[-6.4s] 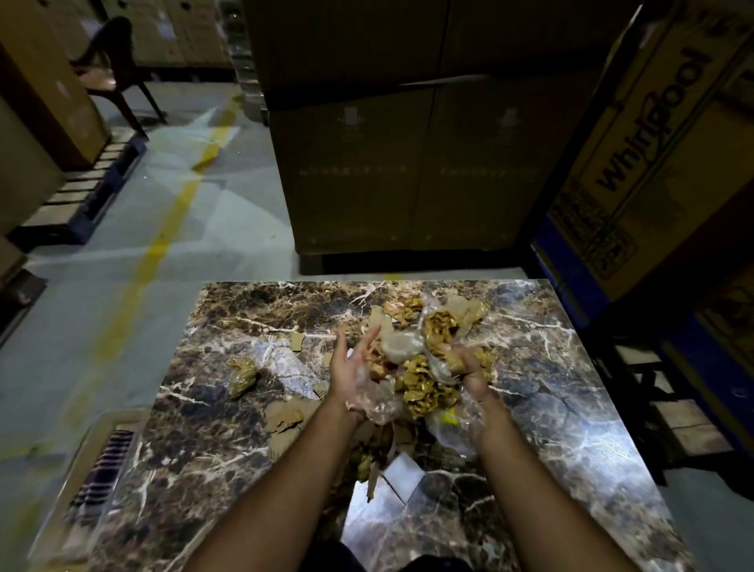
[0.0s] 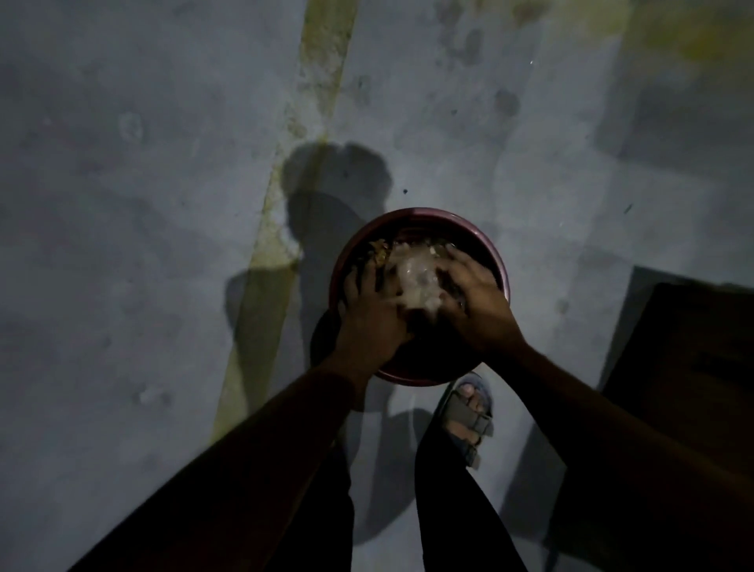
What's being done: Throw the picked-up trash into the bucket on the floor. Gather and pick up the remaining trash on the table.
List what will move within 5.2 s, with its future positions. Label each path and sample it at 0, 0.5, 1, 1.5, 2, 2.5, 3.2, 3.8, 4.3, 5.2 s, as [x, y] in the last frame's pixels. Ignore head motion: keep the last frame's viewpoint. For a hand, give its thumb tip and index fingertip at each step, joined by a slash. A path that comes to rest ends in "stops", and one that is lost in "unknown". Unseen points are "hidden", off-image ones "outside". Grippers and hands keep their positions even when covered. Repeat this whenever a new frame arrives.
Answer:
bunch of crumpled plastic wrap and tape: [415, 277] [416, 266] [411, 261] [407, 277] [407, 277] [407, 277] hidden hidden hidden hidden
left hand: [411, 320]/[391, 271] [406, 316]/[401, 269] [408, 297]/[399, 265] [397, 348]/[386, 284] unknown
right hand: [433, 294]/[430, 264] [405, 316]/[411, 275] [405, 299]/[412, 261] [431, 340]/[447, 278] unknown

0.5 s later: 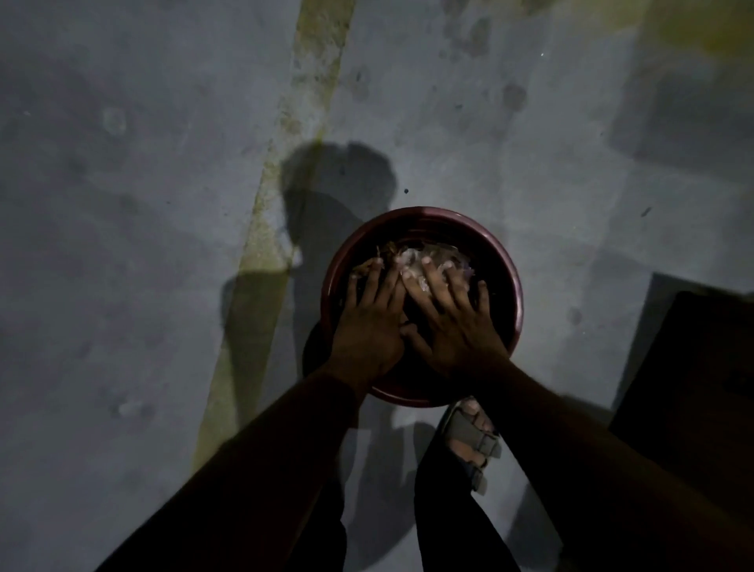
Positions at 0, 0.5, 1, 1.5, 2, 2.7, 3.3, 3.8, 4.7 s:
bunch of crumpled plastic wrap and tape: [418, 271] [413, 266] [408, 284] [408, 284] [408, 284] hidden hidden hidden hidden
left hand: [407, 326]/[401, 275] [408, 306]/[399, 270] [396, 367]/[384, 293] unknown
right hand: [406, 327]/[412, 281] [406, 308]/[413, 266] [437, 360]/[455, 287] unknown

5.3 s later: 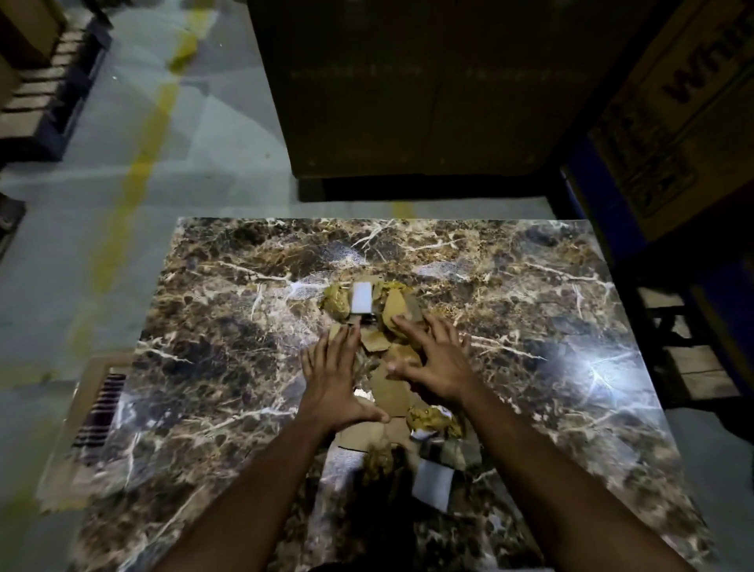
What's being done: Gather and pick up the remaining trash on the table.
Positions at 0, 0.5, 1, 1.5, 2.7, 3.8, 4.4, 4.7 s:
bunch of cardboard scraps and clear plastic: [386, 354] [386, 362] [384, 356] [402, 340] [533, 340] [514, 359] [462, 365] [457, 359]
left hand: [393, 416]/[353, 324] [399, 401]/[377, 333] [387, 372]/[379, 331] [375, 361]/[369, 331] [497, 471]/[503, 390] [433, 381]/[424, 365] [424, 376]/[420, 364] [420, 371]/[422, 360]
right hand: [388, 365]/[395, 316] [378, 411]/[379, 339] [382, 379]/[384, 333] [404, 356]/[406, 327] [531, 346]/[563, 326] [513, 374]/[541, 353] [470, 392]/[482, 358] [466, 393]/[479, 357]

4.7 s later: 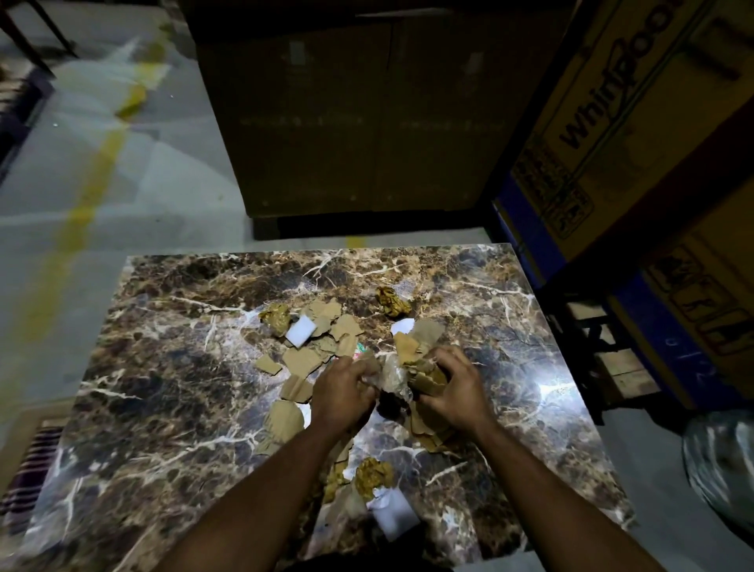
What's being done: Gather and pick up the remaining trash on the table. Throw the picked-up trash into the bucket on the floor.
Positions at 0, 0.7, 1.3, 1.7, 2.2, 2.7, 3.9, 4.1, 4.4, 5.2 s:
bunch of cardboard scraps and clear plastic: [409, 374] [367, 330] [359, 339] [354, 322] [356, 326] [302, 344] outside outside outside outside
left hand: [371, 383]/[372, 373] [370, 313]/[352, 303] [362, 329]/[334, 322] [351, 316]/[329, 316] [369, 337]/[373, 320] [272, 334]/[300, 326] outside outside outside outside
right hand: [413, 397]/[421, 363] [364, 357]/[370, 312] [369, 340]/[368, 282] [347, 347]/[392, 296] [347, 320]/[364, 297] [287, 339]/[297, 311] outside outside outside outside

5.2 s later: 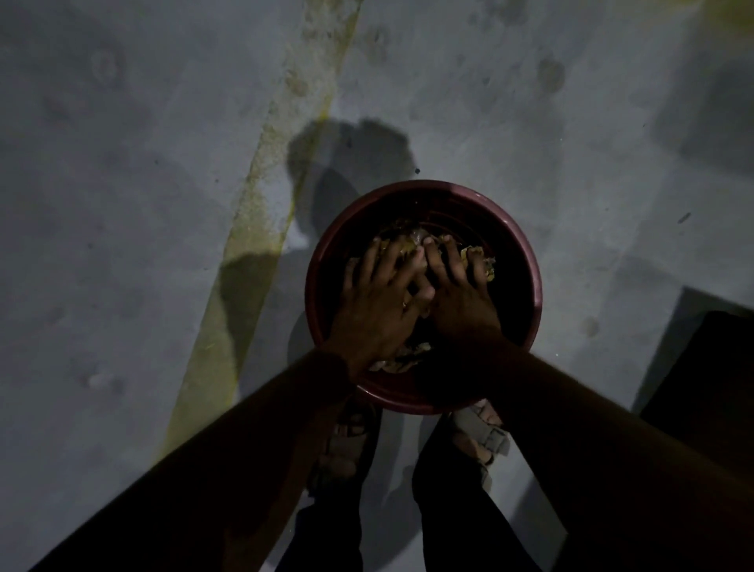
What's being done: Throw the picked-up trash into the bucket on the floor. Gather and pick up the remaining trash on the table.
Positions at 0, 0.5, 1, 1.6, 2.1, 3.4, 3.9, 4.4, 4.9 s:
bunch of cardboard scraps and clear plastic: [418, 277] [425, 270] [423, 315] [423, 315] hidden hidden hidden hidden hidden
left hand: [427, 289]/[419, 248] [424, 289]/[418, 248] [384, 447]/[349, 293] unknown
right hand: [406, 301]/[415, 253] [403, 336]/[418, 263] [461, 453]/[523, 286] unknown

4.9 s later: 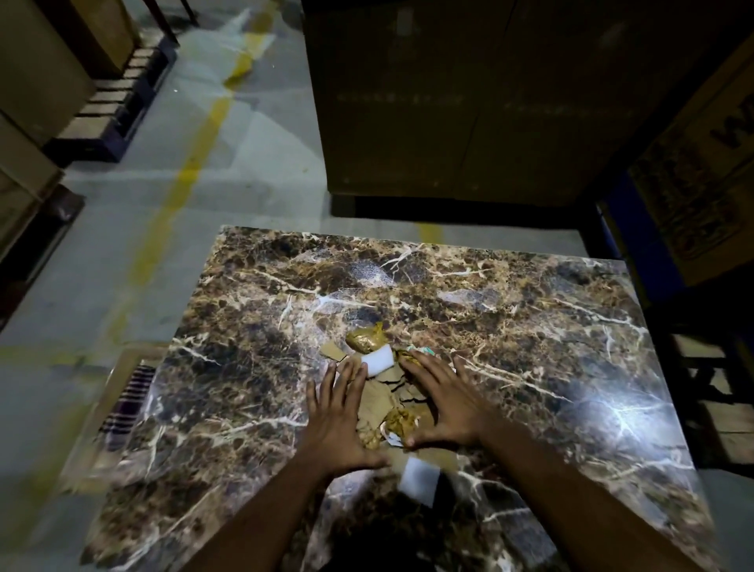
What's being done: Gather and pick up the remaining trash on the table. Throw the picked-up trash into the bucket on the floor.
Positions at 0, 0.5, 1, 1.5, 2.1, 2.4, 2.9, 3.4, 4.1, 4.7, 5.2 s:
bunch of cardboard scraps, tape and paper: [391, 410] [389, 412] [392, 400] [406, 383] [449, 358] [499, 385] [483, 397] [460, 386] [454, 384] [369, 380] outside
left hand: [399, 455]/[361, 364] [399, 444]/[379, 373] [396, 410]/[385, 366] [423, 378]/[415, 377] [424, 392]/[396, 354] [469, 517]/[442, 414] [459, 440]/[453, 384] [441, 395]/[431, 401] [463, 375]/[458, 387] [356, 393]/[360, 413] outside
right hand: [402, 442]/[403, 357] [382, 464]/[386, 367] [378, 436]/[390, 360] [398, 393]/[403, 363] [457, 384]/[474, 351] [507, 416]/[521, 387] [502, 428]/[520, 401] [472, 411]/[492, 386] [457, 422]/[463, 394] [384, 453]/[386, 416] outside

